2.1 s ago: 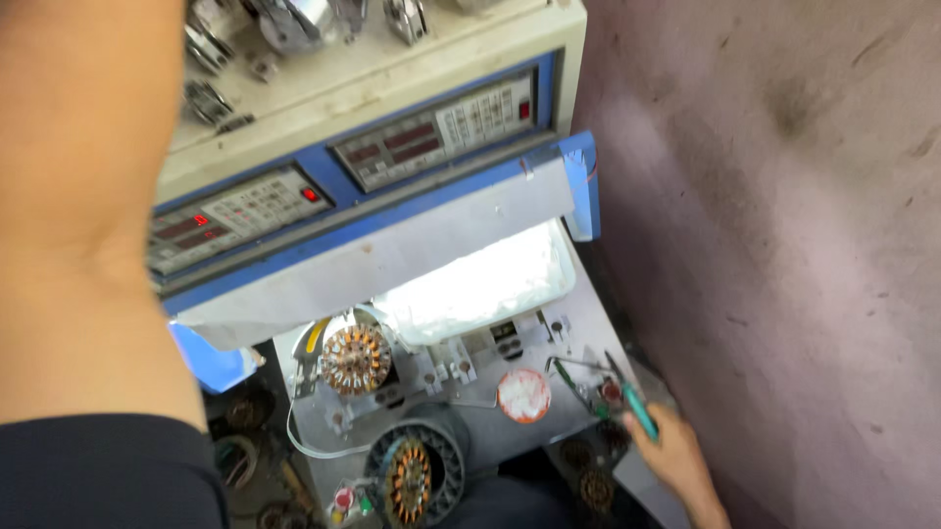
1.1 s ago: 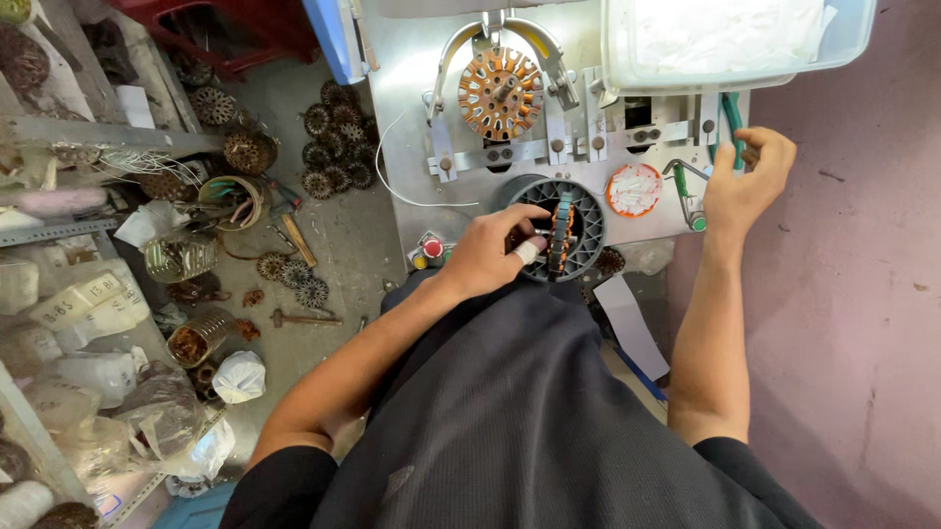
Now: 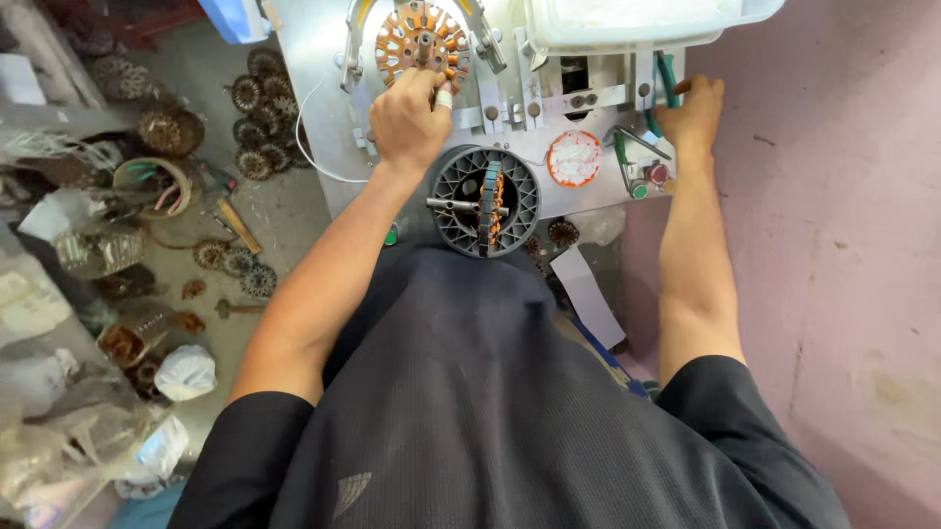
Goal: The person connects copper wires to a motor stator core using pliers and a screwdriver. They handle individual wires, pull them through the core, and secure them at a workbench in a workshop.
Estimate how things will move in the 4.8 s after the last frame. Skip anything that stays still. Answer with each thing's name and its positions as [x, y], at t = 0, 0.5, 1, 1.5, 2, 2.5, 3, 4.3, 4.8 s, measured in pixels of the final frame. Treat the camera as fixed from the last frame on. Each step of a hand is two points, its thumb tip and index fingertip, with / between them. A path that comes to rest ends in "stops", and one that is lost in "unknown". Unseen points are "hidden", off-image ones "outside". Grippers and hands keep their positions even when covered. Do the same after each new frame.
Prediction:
teal-handled pliers: [662, 79] [686, 112] [526, 122] [477, 98] [466, 85] [461, 89] [454, 95] [471, 97] [469, 91]
left hand: [450, 85]/[444, 80] [444, 77]/[440, 76] [439, 77]/[437, 74] [430, 72]/[427, 70] [424, 70]/[423, 65] [423, 70]/[421, 67] [423, 70]/[420, 67] [450, 92]/[442, 76] [446, 93]/[441, 76]
right hand: [660, 110]/[680, 93] [692, 133]/[692, 132] [551, 135]/[546, 151] [504, 92]/[510, 123] [486, 80]/[495, 111] [478, 92]/[498, 119] [478, 100]/[500, 130] [495, 98]/[517, 139] [490, 95]/[509, 137]

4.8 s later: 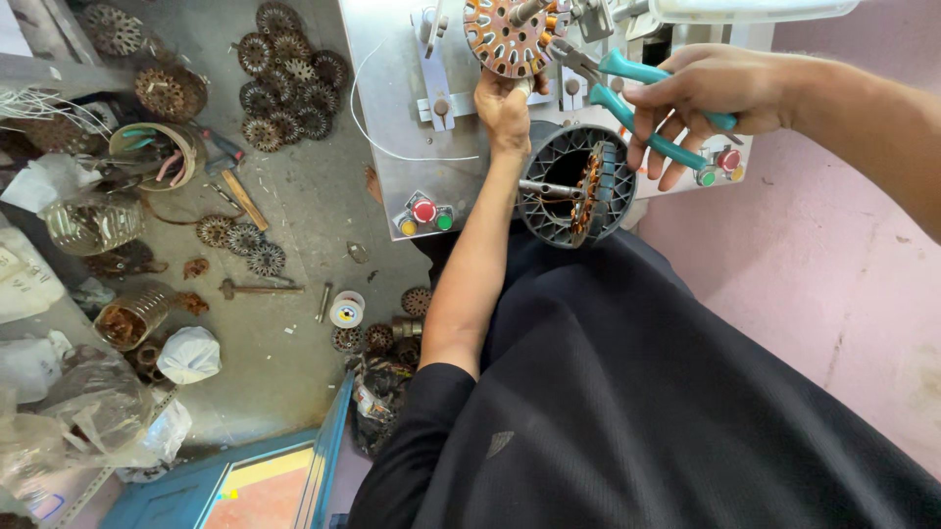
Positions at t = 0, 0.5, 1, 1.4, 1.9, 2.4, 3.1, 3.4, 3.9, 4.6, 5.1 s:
teal-handled pliers: [620, 87] [853, 104] [823, 98] [846, 102] outside [806, 38] stops
left hand: [526, 72]/[525, 53] [509, 101]/[511, 100] unknown
right hand: [627, 89]/[642, 136] [843, 142]/[831, 161] [808, 117]/[811, 125] [833, 128]/[845, 122] [765, 41]/[788, 8] [895, 66]/[912, 72] [544, 306]/[625, 296] [576, 349]/[624, 384] [606, 355]/[662, 387] [582, 339]/[592, 347] [642, 48]/[634, 35]

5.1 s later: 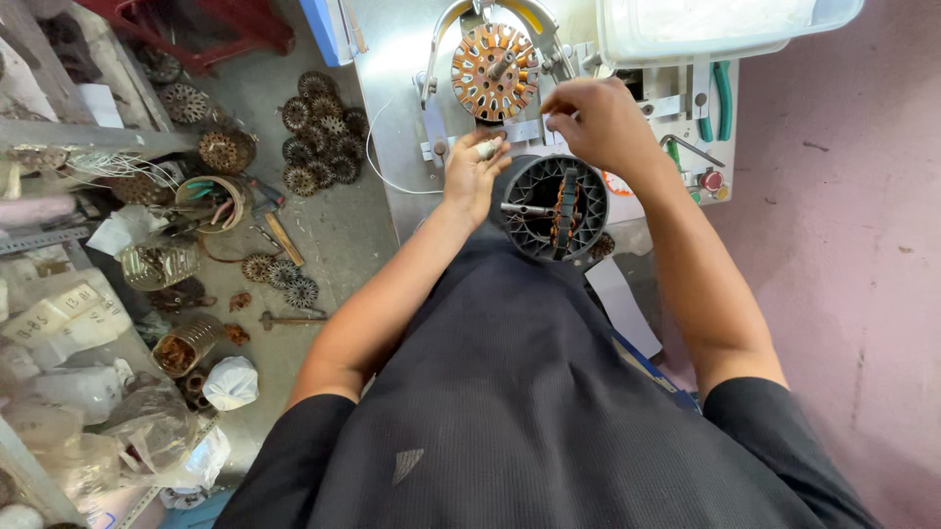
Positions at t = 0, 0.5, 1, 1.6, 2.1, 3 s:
thin copper wire: hidden hidden [512, 90] [515, 110] [517, 82] [494, 49]
left hand: [489, 137]/[488, 121] [494, 125]/[489, 94] [506, 120]/[505, 106] [520, 125]/[523, 113] [508, 113]/[513, 102] [492, 54]/[494, 33]
right hand: [548, 115]/[542, 107] [516, 86]/[512, 82] [522, 88]/[522, 84] [516, 101]/[528, 98] [516, 46]/[522, 51] [499, 47]/[500, 45]

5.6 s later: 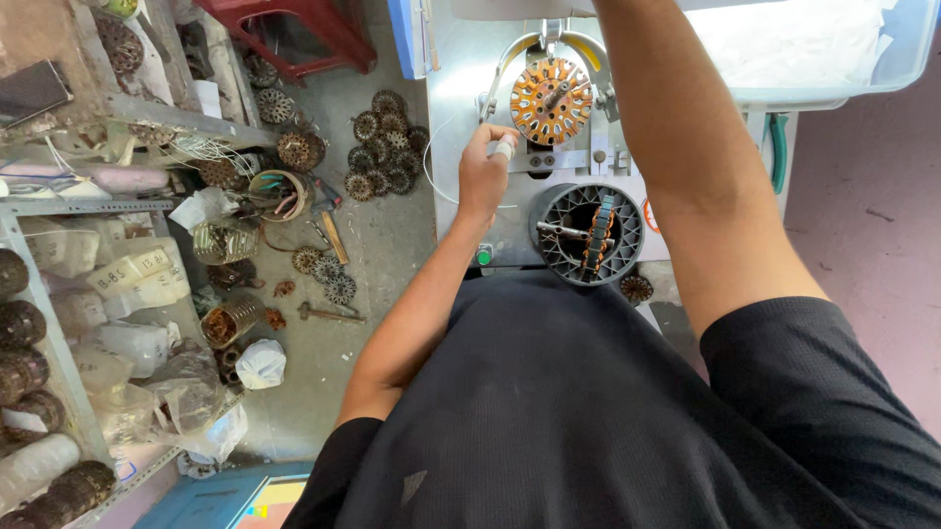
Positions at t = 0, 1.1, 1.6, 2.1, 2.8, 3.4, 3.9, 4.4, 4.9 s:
thin copper wire: hidden hidden hidden hidden [537, 126] [544, 156] [548, 152] [555, 147] [555, 138]
left hand: [509, 137]/[512, 140] [510, 143]/[512, 118] [516, 140]/[520, 127] [521, 170]/[526, 169] [481, 225]/[472, 215] [481, 256]/[467, 240] [480, 254]/[465, 239] [476, 247]/[467, 238] [476, 247]/[467, 238]

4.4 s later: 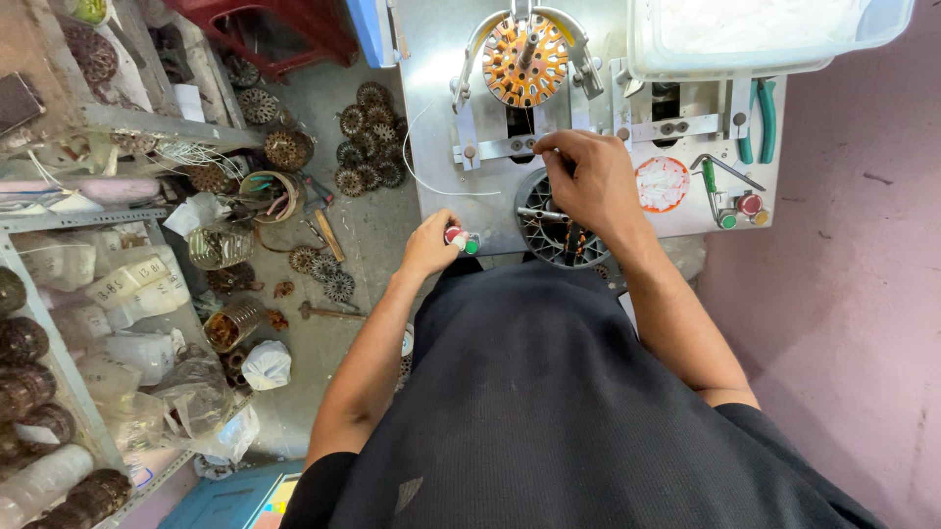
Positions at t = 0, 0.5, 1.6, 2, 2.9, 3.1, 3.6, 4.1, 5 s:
thin copper wire: [531, 126] [531, 116] [526, 110] [511, 92] [509, 66] [506, 62] [508, 60] [500, 62] hidden
left hand: [463, 235]/[454, 227] [464, 235]/[454, 226] [522, 121]/[526, 119] [522, 147]/[524, 143] [504, 61]/[501, 72] [503, 61]/[501, 69] [505, 62]/[505, 70] [505, 68]/[496, 66] [488, 217]/[496, 207]
right hand: [549, 152]/[540, 148] [555, 152]/[544, 145] [542, 119]/[538, 116] [513, 73]/[511, 68] [524, 82]/[517, 77] [520, 78]/[510, 73] [543, 86]/[534, 70] [570, 122]/[571, 90] [503, 218]/[505, 192]

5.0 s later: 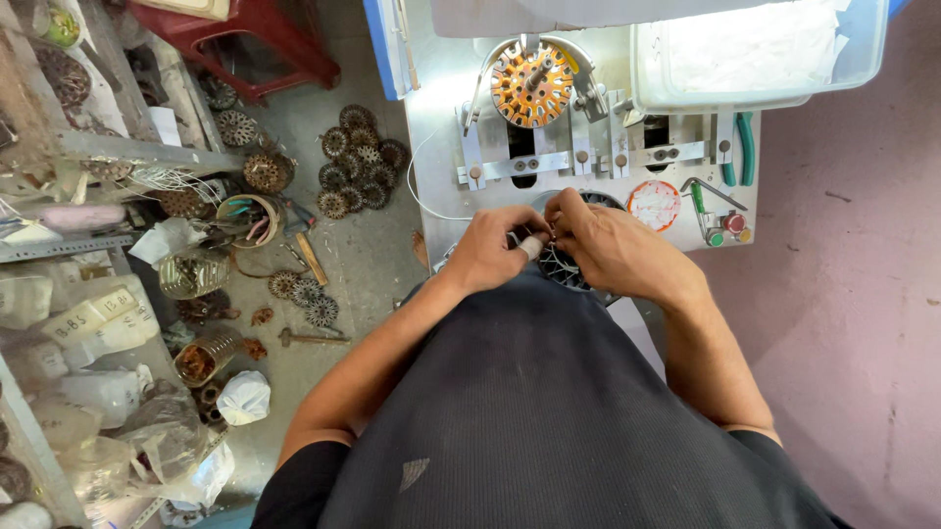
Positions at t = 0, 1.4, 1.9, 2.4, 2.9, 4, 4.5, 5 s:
left hand: [537, 240]/[544, 230] [518, 242]/[529, 235] [521, 239]/[527, 231] [516, 244]/[513, 246] [520, 242]/[523, 237] [531, 243]/[539, 243] [528, 250]/[530, 249] [520, 250]/[526, 248]
right hand: [560, 241]/[563, 217] [533, 246]/[536, 237] [533, 247]/[533, 238] [523, 251]/[535, 235] [543, 243]/[543, 237] [554, 244]/[553, 234] [542, 248]/[543, 242] [539, 252]/[545, 246]

